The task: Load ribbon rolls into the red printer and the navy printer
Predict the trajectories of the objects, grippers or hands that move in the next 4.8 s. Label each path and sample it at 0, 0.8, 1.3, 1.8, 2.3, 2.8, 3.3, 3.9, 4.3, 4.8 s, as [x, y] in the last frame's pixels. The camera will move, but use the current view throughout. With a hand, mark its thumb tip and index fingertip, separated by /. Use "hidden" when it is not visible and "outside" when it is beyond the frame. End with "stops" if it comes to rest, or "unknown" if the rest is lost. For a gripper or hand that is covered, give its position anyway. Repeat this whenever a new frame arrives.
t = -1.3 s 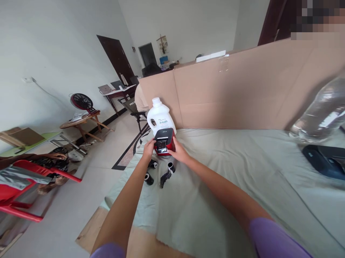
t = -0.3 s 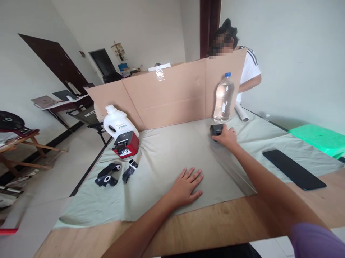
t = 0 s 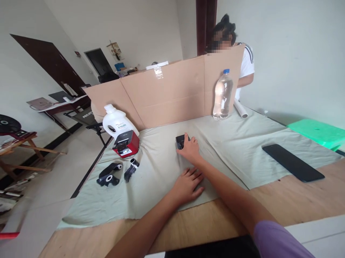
black ribbon roll with white core: hidden hidden hidden hidden [183, 141] [183, 141] [171, 139] [115, 165] [124, 166] [124, 166]
left hand: [204, 189]/[206, 175] [177, 143]/[176, 143] [177, 144]/[177, 145] [176, 137]/[176, 137] [180, 137]/[181, 136] [182, 142]/[183, 141] [169, 138]/[169, 134] [121, 156]/[121, 153] [127, 163]/[125, 166] [131, 157]/[128, 157]
right hand: [178, 150]/[186, 134] [190, 142]/[188, 138] stops

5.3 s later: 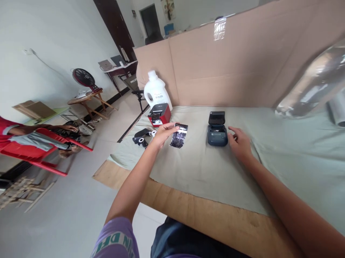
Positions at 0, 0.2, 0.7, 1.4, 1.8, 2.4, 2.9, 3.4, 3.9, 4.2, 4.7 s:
navy printer: [217, 132] [217, 132] [217, 132] [218, 129] [217, 129] [217, 128] [217, 133] [218, 135] [272, 127] [296, 131] [296, 131]
black ribbon roll with short printed tail: [180, 133] [204, 137] [221, 129] [215, 128] [215, 129] hidden hidden hidden hidden hidden hidden
left hand: [180, 128]/[180, 124] [204, 131]/[203, 126] [219, 137]/[226, 128] [216, 140]/[223, 139] [218, 140]/[224, 139] [220, 140]/[223, 137] [220, 141]/[223, 139] [219, 149]/[216, 131] [273, 143]/[271, 126] [302, 149]/[299, 130] [158, 106]/[152, 104]
right hand: [229, 133]/[226, 128] [224, 129]/[219, 127] [222, 132]/[221, 127] [220, 129]/[212, 123] [219, 131]/[215, 129] [217, 122]/[221, 111] [218, 128]/[217, 121] [219, 128]/[222, 124] [289, 117]/[276, 120] [319, 123]/[306, 125] [205, 121]/[204, 113]

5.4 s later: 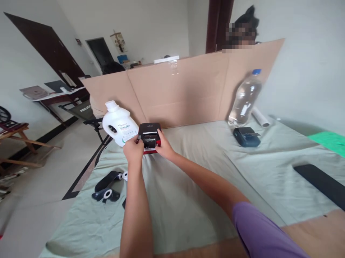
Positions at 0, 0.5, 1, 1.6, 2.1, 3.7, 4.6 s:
red printer with black lid: [149, 138] [200, 149] [200, 153] [201, 152] [202, 155] [194, 149] [192, 157]
black ribbon roll with white core: [126, 177] [126, 177] [126, 177] [126, 177] [126, 177] [126, 177] [134, 175]
black ribbon roll with long tail: hidden hidden hidden hidden [200, 156] [140, 149] [135, 157]
left hand: [141, 140]/[140, 135] [194, 163]/[189, 151] [193, 165]/[189, 156] [193, 165]/[193, 158] [193, 166]/[192, 158] [195, 167]/[194, 156] [195, 166]/[193, 155]
right hand: [155, 146]/[158, 127] [209, 162]/[208, 141] [206, 166]/[209, 146] [207, 166]/[208, 149] [205, 167]/[211, 144] [134, 148]/[134, 145] [136, 175]/[134, 173]

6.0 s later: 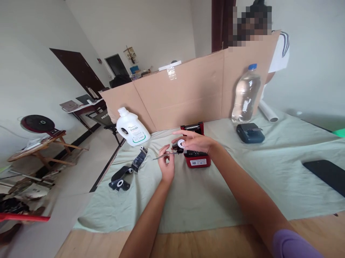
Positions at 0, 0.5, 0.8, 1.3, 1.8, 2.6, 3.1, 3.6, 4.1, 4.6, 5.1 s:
black ribbon roll with white core: [181, 145] [180, 149] [185, 150] [195, 142] [198, 146] hidden hidden hidden hidden hidden hidden
left hand: [173, 152]/[171, 146] [180, 154]/[182, 146] [184, 154]/[181, 145] [199, 166]/[197, 153] [196, 158]/[197, 154] [194, 160]/[197, 158] [191, 159]/[186, 148] [190, 159]/[186, 149] [190, 159]/[186, 149] [146, 151]/[141, 146] [140, 156]/[139, 155]
right hand: [182, 145]/[173, 135] [183, 150]/[177, 143] [188, 152]/[184, 149] [198, 142]/[193, 141] [195, 141]/[196, 144] unknown

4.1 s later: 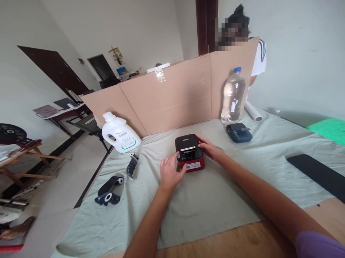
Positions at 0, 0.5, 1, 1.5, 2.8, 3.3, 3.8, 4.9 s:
red printer with black lid: [190, 153] [189, 153] [189, 152] [191, 153] [191, 154] [190, 153] [190, 153] [131, 151]
black ribbon roll with long tail: [133, 163] [132, 159] [132, 161] [133, 181] [148, 187] [134, 186] [133, 189] [134, 189]
left hand: [183, 164]/[179, 154] [136, 159]/[131, 154] [130, 164]/[129, 163] [129, 186]/[129, 183] [153, 178]/[150, 177] [136, 174]/[138, 176] [137, 179]/[136, 177] [122, 150]/[124, 151]

